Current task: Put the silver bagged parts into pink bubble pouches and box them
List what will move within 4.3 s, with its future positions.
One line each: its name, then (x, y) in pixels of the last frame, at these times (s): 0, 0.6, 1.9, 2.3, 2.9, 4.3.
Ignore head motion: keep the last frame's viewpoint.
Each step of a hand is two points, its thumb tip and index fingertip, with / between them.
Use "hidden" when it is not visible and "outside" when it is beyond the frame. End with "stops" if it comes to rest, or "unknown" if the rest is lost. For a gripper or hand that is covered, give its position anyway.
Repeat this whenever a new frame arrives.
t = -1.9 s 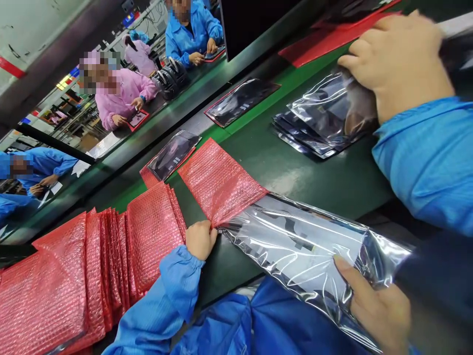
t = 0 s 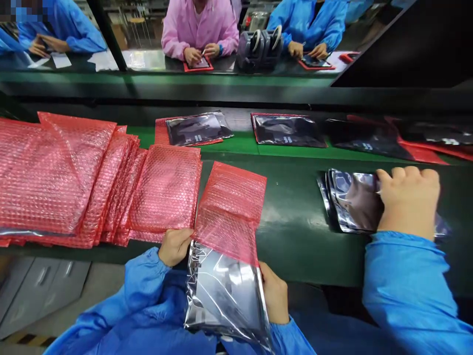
silver bagged part: (228, 286) (231, 310) hidden hidden hidden hidden
pink bubble pouch: (231, 212) (232, 247) (158, 194) (162, 188) stops
pink bubble pouch: (163, 132) (163, 132) (163, 132) (160, 129) hidden (220, 105)
left hand: (191, 236)/(192, 245) (193, 285)/(187, 301) (183, 181)/(189, 180) (186, 183)/(190, 180) (184, 182)/(189, 179) (239, 92)/(237, 90)
right hand: (255, 271)/(249, 269) (276, 298)/(275, 309) (191, 200)/(192, 205) (195, 129)/(198, 133) unknown

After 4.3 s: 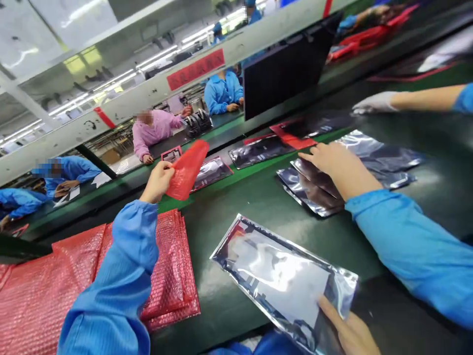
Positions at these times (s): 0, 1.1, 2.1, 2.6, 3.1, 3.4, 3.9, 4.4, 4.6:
silver bagged part: hidden hidden (307, 300) (249, 326) (241, 325) outside outside outside (254, 221)
pink bubble pouch: (188, 170) (223, 219) (226, 221) (215, 224) (214, 241) (225, 246) (228, 262) (228, 307) (201, 271)
left hand: (172, 172)/(174, 170) (238, 242)/(236, 246) (223, 265)/(221, 274) (209, 261)/(205, 255) (194, 280)/(191, 269) (190, 289)/(196, 287) (201, 330)/(208, 342) (194, 350)/outside (168, 259)/(158, 278)

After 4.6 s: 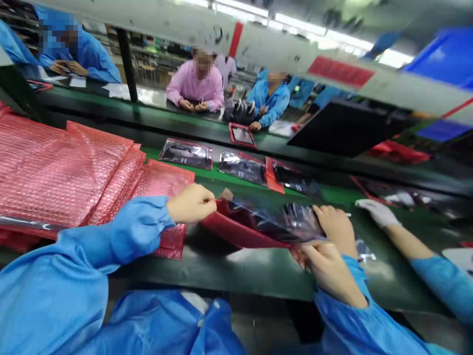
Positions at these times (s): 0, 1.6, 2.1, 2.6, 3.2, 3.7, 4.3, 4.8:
pink bubble pouch: (248, 232) (166, 192) stops
silver bagged part: (186, 154) hidden hidden (235, 254) (247, 256) (253, 263) (260, 272) (307, 330)
pink bubble pouch: hidden hidden hidden (258, 245) (270, 235) (252, 214) (236, 193) (234, 198)
left hand: (210, 206)/(201, 215) (179, 191)/(180, 196) unknown

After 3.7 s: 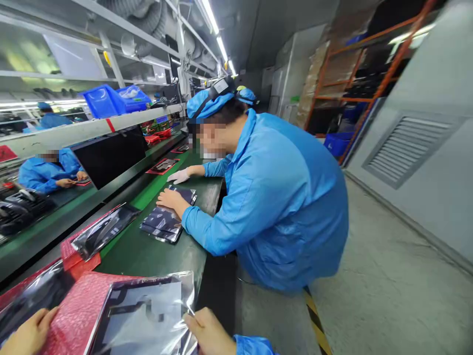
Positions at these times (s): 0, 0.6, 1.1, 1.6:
silver bagged part: (164, 323) (179, 318) (201, 310) (193, 340)
pink bubble pouch: (123, 292) (92, 307) (84, 319) (84, 326)

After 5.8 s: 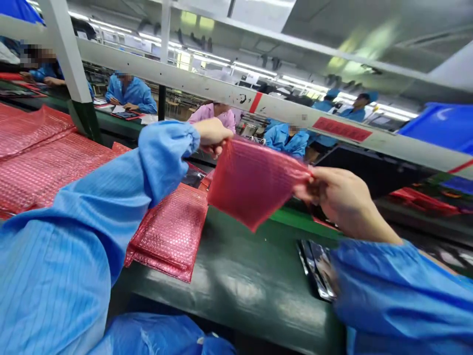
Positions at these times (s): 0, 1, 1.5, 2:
pink bubble pouch: (255, 182) (187, 223) stops
silver bagged part: hidden hidden (174, 163) (251, 209)
pink bubble pouch: hidden hidden (196, 167) (261, 234)
silver bagged part: hidden (223, 186) (251, 214) (313, 276)
pink bubble pouch: hidden (216, 180) (247, 199) (309, 238)
right hand: (298, 172)/(296, 181) (238, 186)/(238, 190) unknown

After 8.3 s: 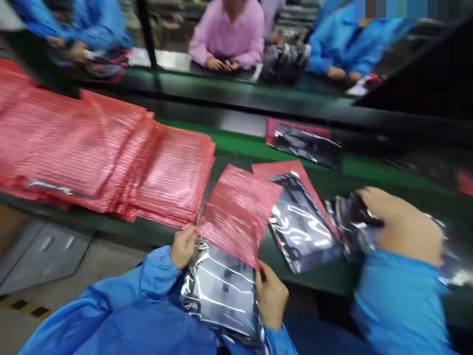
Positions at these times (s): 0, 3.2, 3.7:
pink bubble pouch: (238, 212) (186, 168) (186, 168)
silver bagged part: (307, 144) (282, 220) outside
pink bubble pouch: (285, 128) (269, 169) (266, 202)
left hand: (202, 233)/(202, 241) (235, 195)/(233, 185) (246, 187)/(246, 176)
right hand: (259, 272)/(256, 268) (297, 233)/(290, 232) outside

